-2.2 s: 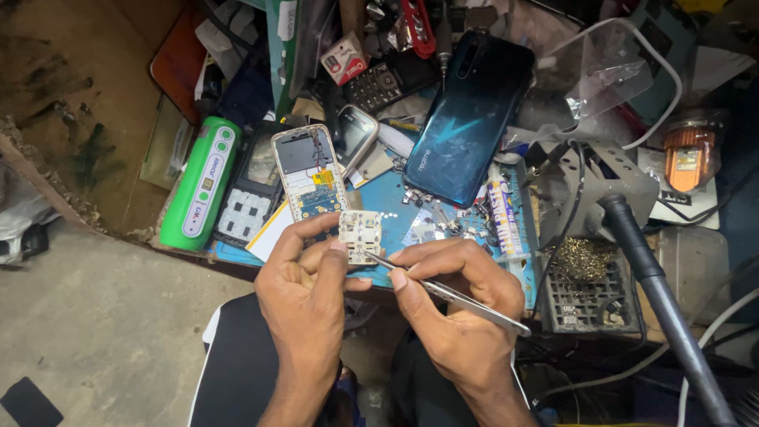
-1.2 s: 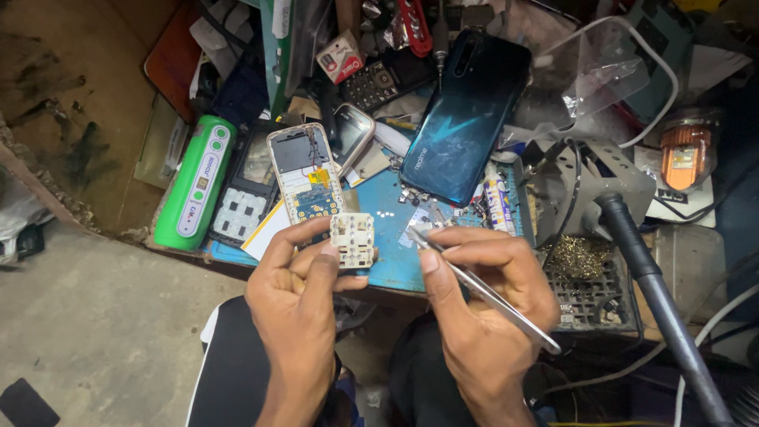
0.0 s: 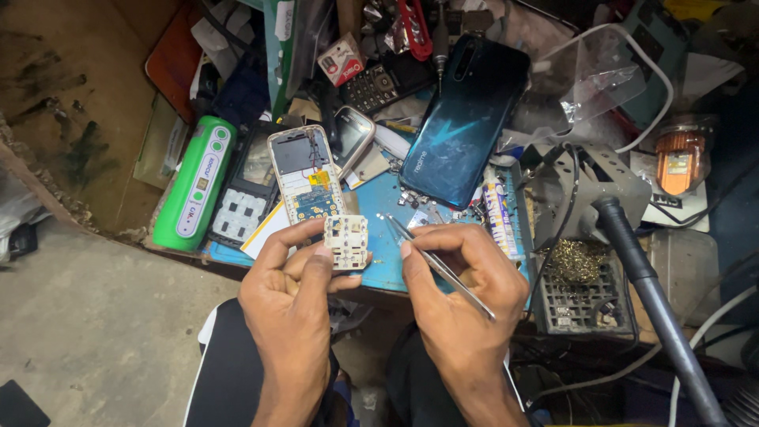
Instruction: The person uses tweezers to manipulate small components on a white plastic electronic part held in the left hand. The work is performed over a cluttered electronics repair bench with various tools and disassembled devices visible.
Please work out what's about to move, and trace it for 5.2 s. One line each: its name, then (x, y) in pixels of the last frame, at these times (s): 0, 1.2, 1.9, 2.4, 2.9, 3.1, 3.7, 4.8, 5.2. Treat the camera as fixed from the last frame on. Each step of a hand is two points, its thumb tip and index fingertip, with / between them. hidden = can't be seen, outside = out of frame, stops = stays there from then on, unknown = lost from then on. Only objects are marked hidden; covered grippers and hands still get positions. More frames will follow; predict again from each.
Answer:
metal tweezers: (441, 268) (442, 267) (440, 267) (443, 269) (443, 271) (444, 270) (443, 267) (451, 267) (466, 275)
right hand: (410, 247)/(419, 242) (412, 247)/(421, 243) (410, 248)/(419, 244) (412, 249)/(418, 245) (413, 250)/(421, 246) (414, 250)/(422, 246) (414, 245)/(422, 241) (418, 247)/(428, 245) (425, 254)/(444, 253)

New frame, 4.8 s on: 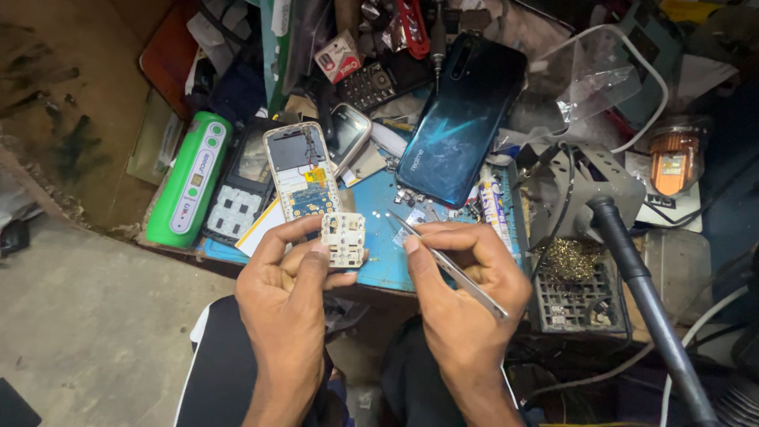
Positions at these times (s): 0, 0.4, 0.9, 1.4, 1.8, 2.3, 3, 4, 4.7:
metal tweezers: (447, 264) (462, 272) (444, 266) (442, 264) stops
right hand: (415, 244)/(425, 243) (422, 252)/(440, 251) (413, 245)/(424, 243) (411, 243)/(420, 242) (412, 245)/(422, 242) (412, 245)/(422, 241) (406, 245)/(416, 242) (412, 248)/(422, 244) (409, 248)/(419, 247)

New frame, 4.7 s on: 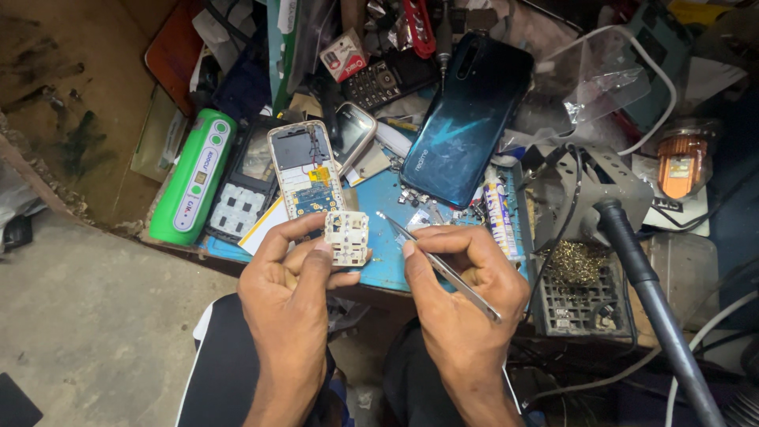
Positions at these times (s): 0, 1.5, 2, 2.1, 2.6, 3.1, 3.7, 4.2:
metal tweezers: (441, 267) (458, 280) (462, 284) (463, 287) (454, 286) (448, 285) (456, 281) (449, 281)
right hand: (413, 248)/(423, 247) (415, 262)/(431, 256) (422, 265)/(435, 260) (423, 266)/(436, 262) (418, 268)/(429, 265) (411, 263)/(422, 259) (417, 262)/(427, 261) (413, 259)/(423, 256)

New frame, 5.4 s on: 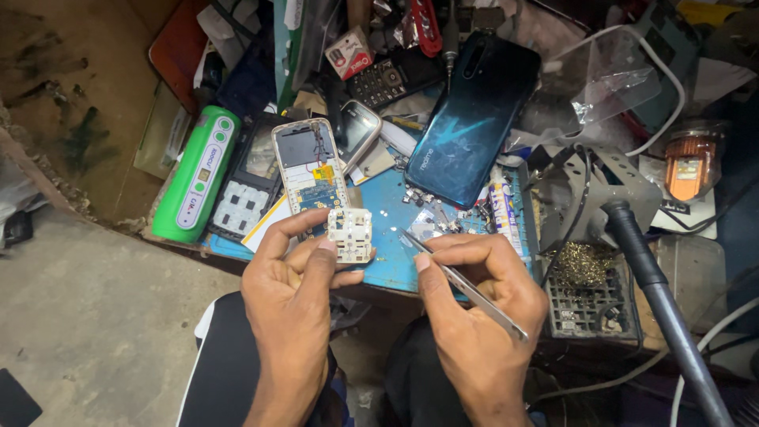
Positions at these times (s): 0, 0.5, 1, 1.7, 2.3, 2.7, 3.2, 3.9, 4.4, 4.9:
metal tweezers: (464, 283) (457, 284) (464, 285) (443, 264) (435, 268) (434, 274) (446, 276) (477, 286) (448, 286) (468, 274)
right hand: (426, 263)/(439, 261) (421, 260)/(432, 256) (427, 261)/(438, 260) (409, 247)/(420, 243) (402, 249)/(413, 246) (398, 254)/(407, 251) (411, 253)/(420, 252) (445, 244)/(425, 234) (421, 226)/(406, 196) (476, 262)/(422, 226)

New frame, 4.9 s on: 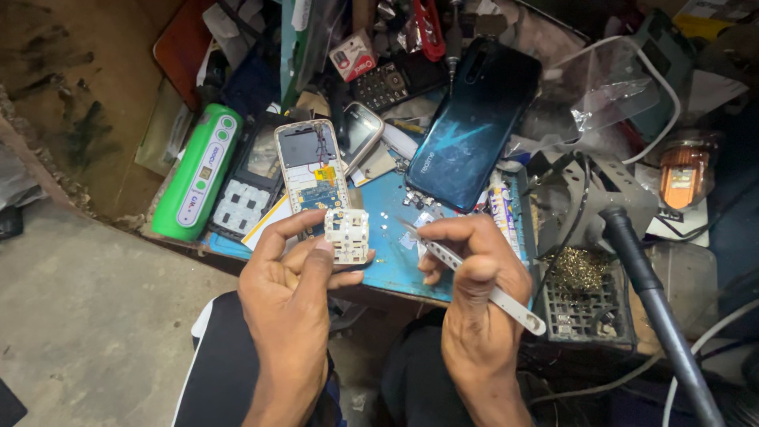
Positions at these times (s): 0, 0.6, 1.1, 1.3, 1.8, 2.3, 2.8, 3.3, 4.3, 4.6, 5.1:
metal tweezers: (471, 275) (447, 274) (446, 269) (445, 267) (441, 268) (439, 267) (446, 270) (437, 267) (465, 291) (459, 298) (458, 294)
right hand: (481, 263)/(425, 227) (412, 243)/(426, 232) (407, 241)/(423, 231) (410, 242)/(426, 229) (408, 242)/(423, 238) (404, 241)/(419, 235) (413, 242)/(423, 235) (404, 242)/(421, 233) (420, 262)/(429, 262) (409, 274)/(417, 271) (406, 269)/(415, 268)

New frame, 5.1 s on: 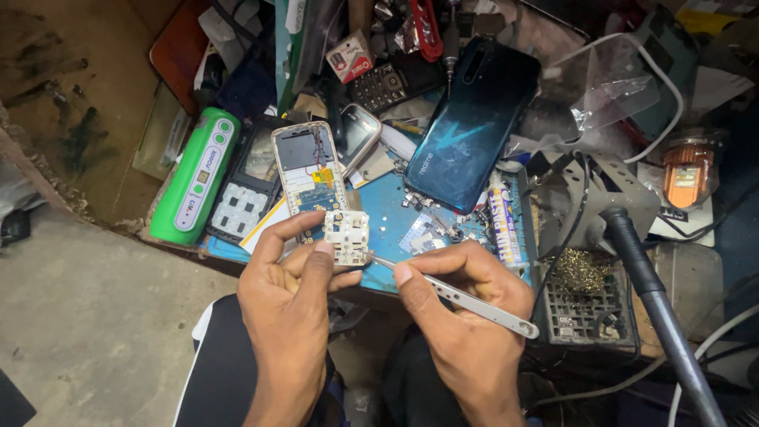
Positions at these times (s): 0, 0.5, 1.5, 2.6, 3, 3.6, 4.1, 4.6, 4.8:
metal tweezers: (454, 295) (441, 292) (432, 301) (430, 296) stops
left hand: (327, 242)/(321, 215) (328, 243)/(322, 216) (328, 243)/(321, 215) (328, 244)/(323, 216) (339, 257)/(322, 215) stops
right hand: (402, 271)/(411, 270) (391, 273)/(397, 273) (381, 284)/(392, 277) (382, 279)/(389, 271) (387, 274)/(391, 270) (387, 274)/(390, 272) (396, 268)/(398, 272) (396, 272)/(396, 275) (391, 273)/(393, 274)

